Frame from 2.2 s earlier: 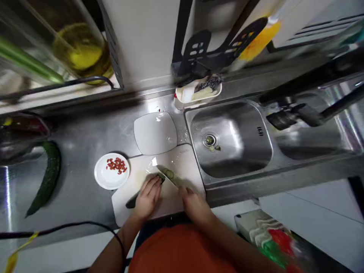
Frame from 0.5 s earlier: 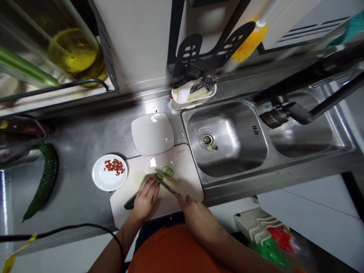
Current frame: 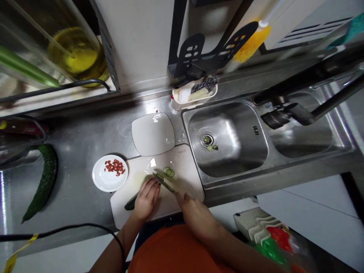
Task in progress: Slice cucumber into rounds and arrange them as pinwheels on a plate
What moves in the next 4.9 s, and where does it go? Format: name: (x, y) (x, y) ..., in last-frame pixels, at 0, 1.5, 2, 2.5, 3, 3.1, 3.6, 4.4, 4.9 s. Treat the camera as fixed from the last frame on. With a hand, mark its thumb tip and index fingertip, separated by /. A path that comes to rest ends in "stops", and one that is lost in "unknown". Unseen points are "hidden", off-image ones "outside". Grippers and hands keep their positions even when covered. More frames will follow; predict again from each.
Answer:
kitchen knife: (167, 184) (170, 189) (172, 191) (171, 189) (169, 188) (168, 187) (165, 182) (162, 180) (171, 183)
right hand: (189, 203)/(178, 198) (192, 208)/(180, 200) (193, 210)/(182, 205) (193, 209)/(181, 203) (190, 206)/(179, 202) (190, 205)/(179, 202) (186, 202)/(175, 196) (180, 194)/(173, 193) (190, 201)/(181, 188)

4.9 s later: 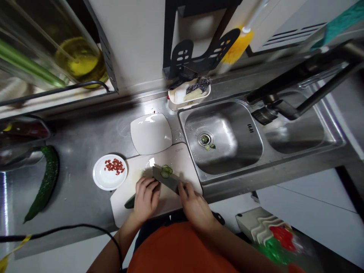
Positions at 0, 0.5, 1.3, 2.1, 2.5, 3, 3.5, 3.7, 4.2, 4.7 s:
kitchen knife: (169, 180) (177, 186) (165, 184) (168, 190) (168, 190) (167, 189) (166, 187) (165, 186) (162, 183) (160, 181)
left hand: (157, 190)/(159, 182) (169, 185)/(170, 174) (155, 188)/(157, 181) stops
right hand: (188, 197)/(180, 185) (192, 202)/(182, 189) (184, 203)/(175, 195) (191, 210)/(176, 197) (190, 209)/(177, 197) (189, 205)/(177, 201) (187, 203)/(176, 200) (186, 202)/(176, 199) (184, 200)/(174, 199) (179, 196)/(171, 194)

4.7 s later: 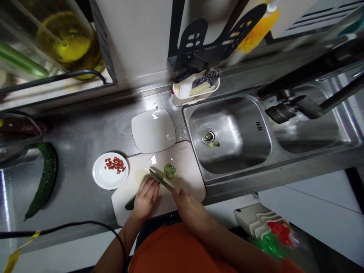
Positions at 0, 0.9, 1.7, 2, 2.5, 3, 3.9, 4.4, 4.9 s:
kitchen knife: (163, 180) (165, 179) (171, 190) (170, 190) (166, 185) (163, 181) (165, 179) (171, 192) (171, 191)
right hand: (183, 197)/(174, 195) (185, 197)/(175, 194) (192, 207)/(182, 204) (192, 207)/(181, 204) (188, 204)/(178, 200) (183, 199)/(173, 194) (184, 197)/(176, 193) (191, 208)/(181, 204) (192, 209)/(181, 206)

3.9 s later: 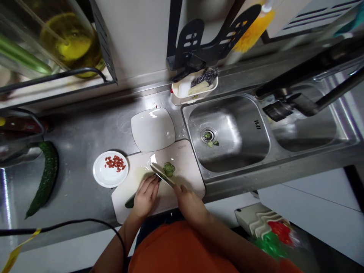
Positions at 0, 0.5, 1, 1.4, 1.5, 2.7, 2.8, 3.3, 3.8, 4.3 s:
kitchen knife: (164, 177) (171, 189) (170, 189) (170, 188) (170, 188) (163, 180) (163, 179) (161, 177) (165, 177) (167, 181)
cucumber with a cut end: (133, 200) (133, 201) (133, 200) (133, 200) (133, 200) (133, 200) (133, 199) (134, 199) (132, 203) (112, 210)
left hand: (156, 186)/(161, 179) (157, 186)/(160, 181) (156, 186)/(160, 182) (157, 186)/(160, 182) (157, 186)/(160, 182) (157, 186)/(161, 180) (156, 185)/(160, 180) (157, 186)/(161, 180) (156, 190)/(159, 178) (124, 203)/(121, 192)
right hand: (183, 194)/(175, 191) (190, 206)/(180, 202) (191, 206)/(181, 203) (191, 205)/(181, 202) (190, 205)/(180, 202) (182, 198)/(174, 195) (182, 197)/(174, 195) (177, 191)/(171, 192) (182, 192)/(176, 189) (189, 195)/(180, 186)

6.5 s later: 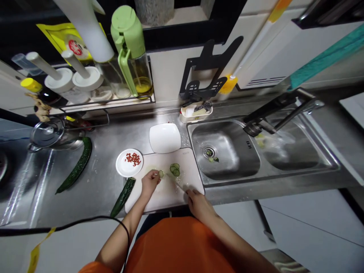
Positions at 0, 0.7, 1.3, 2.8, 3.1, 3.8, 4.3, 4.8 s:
round cucumber slice: (161, 174) (163, 176) (163, 176) hidden (149, 170) stops
left hand: (159, 175)/(160, 174) (159, 175)/(161, 178) (158, 175)/(161, 177) (155, 169)/(156, 165) (174, 173)/(176, 168) (177, 174)/(179, 174) (166, 171)/(167, 171) (163, 179)/(164, 178)
right hand: (190, 197)/(186, 196) (192, 200)/(182, 194) (188, 197)/(181, 193) (196, 202)/(186, 197) (199, 203)/(189, 197) (201, 204)/(190, 198) stops

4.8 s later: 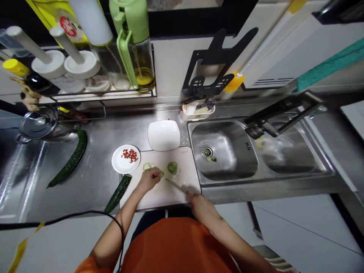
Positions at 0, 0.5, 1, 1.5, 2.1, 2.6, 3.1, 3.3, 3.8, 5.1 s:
round cucumber slice: (161, 174) (159, 172) (160, 175) (160, 175) (160, 175) (153, 170) (149, 168) stops
round cucumber slice: hidden hidden hidden hidden hidden hidden hidden (172, 167) (173, 167) (161, 173)
left hand: (160, 177)/(161, 176) (158, 174)/(159, 175) (156, 176)/(158, 176) (155, 174)/(157, 175) (155, 175)/(157, 175) (150, 171)/(152, 171) (151, 167)/(151, 162) (163, 171)/(164, 166) (170, 169)/(174, 165) (159, 173)/(159, 173)
right hand: (200, 205)/(187, 196) (197, 203)/(186, 197) (190, 199)/(181, 194) (186, 196)/(178, 193) (186, 196)/(177, 193) (195, 204)/(184, 198) stops

